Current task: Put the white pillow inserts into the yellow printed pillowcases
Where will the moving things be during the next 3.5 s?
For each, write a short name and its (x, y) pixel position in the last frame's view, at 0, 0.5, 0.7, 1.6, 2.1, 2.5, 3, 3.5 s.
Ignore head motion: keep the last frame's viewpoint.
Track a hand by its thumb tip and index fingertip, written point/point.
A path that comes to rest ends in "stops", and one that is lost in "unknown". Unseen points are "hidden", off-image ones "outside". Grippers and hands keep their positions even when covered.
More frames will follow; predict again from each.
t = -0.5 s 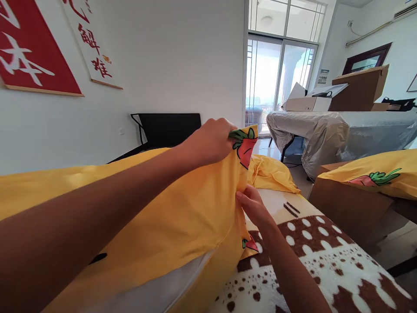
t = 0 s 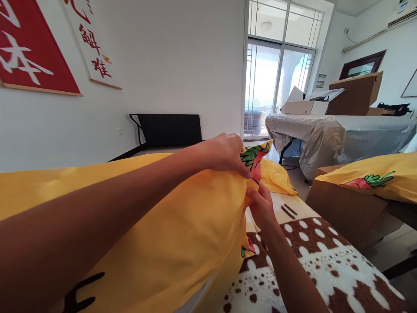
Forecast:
yellow rabbit-and-carrot print pillowcase: (153, 235) (156, 246) (152, 250) (140, 253) (165, 256) (175, 248) (161, 251) (134, 231)
white pillow insert: (194, 300) hidden hidden hidden hidden hidden hidden outside
left hand: (253, 175)/(234, 164) (272, 184)/(257, 181) (278, 183)/(263, 178) (225, 208)/(201, 211) (232, 215)/(210, 223) (225, 197)/(184, 200) (273, 190)/(255, 179) (223, 126)/(190, 136)
right hand: (244, 191)/(241, 184) (251, 194)/(246, 186) (253, 196)/(251, 187) (260, 189)/(254, 180) (270, 185)/(267, 175) (272, 180)/(267, 173) (278, 181)/(275, 176) (224, 218)/(217, 209)

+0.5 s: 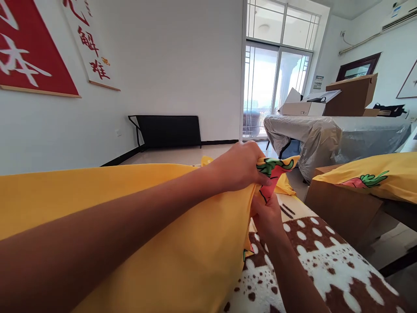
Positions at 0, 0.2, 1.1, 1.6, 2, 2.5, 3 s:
yellow rabbit-and-carrot print pillowcase: (156, 243) (153, 248) (142, 250) (166, 253) (175, 246) (162, 249) (135, 230)
left hand: (269, 184)/(254, 180) (273, 182)/(260, 178) (222, 206)/(200, 209) (230, 213)/(209, 221) (223, 197)/(183, 199) (270, 190)/(252, 179) (221, 128)/(189, 138)
right hand: (248, 193)/(244, 186) (250, 195)/(248, 187) (257, 188)/(251, 180) (266, 185)/(263, 175) (268, 180)/(264, 173) (274, 180)/(272, 176) (222, 217)/(216, 209)

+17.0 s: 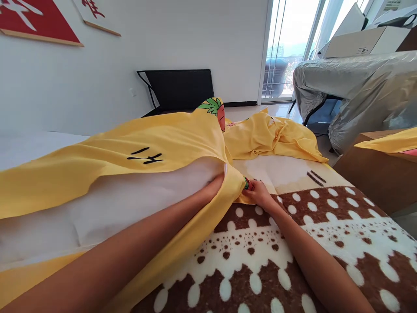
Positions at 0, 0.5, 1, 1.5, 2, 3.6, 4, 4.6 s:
yellow rabbit-and-carrot print pillowcase: (137, 170) (114, 218) (202, 179) (229, 196) (213, 208) hidden (209, 126) (240, 160)
white pillow insert: (132, 195) (153, 143) (237, 134) (235, 152) (226, 157) hidden hidden hidden
right hand: (242, 192)/(250, 190) (237, 208)/(244, 207) (193, 282)/(190, 275) (190, 276)/(199, 281) (286, 232)/(285, 225) unknown

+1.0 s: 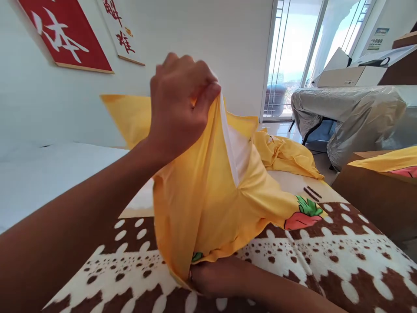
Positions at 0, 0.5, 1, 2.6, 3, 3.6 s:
yellow rabbit-and-carrot print pillowcase: (208, 187) (230, 206) (216, 215) hidden (217, 145) (240, 173)
white pillow insert: (238, 152) (236, 166) (229, 170) hidden hidden hidden
left hand: (213, 91)/(211, 98) (176, 241)/(173, 262) (171, 274)/(178, 271) unknown
right hand: (193, 288)/(191, 281) (191, 279)/(200, 285) (278, 237)/(279, 233) unknown

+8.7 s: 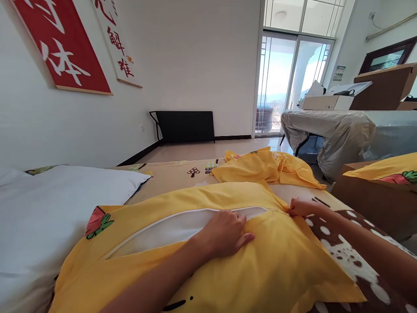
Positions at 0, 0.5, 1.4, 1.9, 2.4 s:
yellow rabbit-and-carrot print pillowcase: (202, 252) (192, 248) (201, 241) (211, 228) (214, 224)
white pillow insert: (182, 229) (171, 239) (187, 233) (192, 225) (194, 226)
left hand: (253, 236)/(239, 231) (244, 226)/(239, 230) (244, 226)/(240, 231) (267, 219)/(258, 220) (267, 220)/(262, 221)
right hand: (291, 216)/(297, 217) (264, 191)/(267, 198) (255, 196)/(249, 195) (275, 187)/(266, 183) (268, 182)/(266, 179)

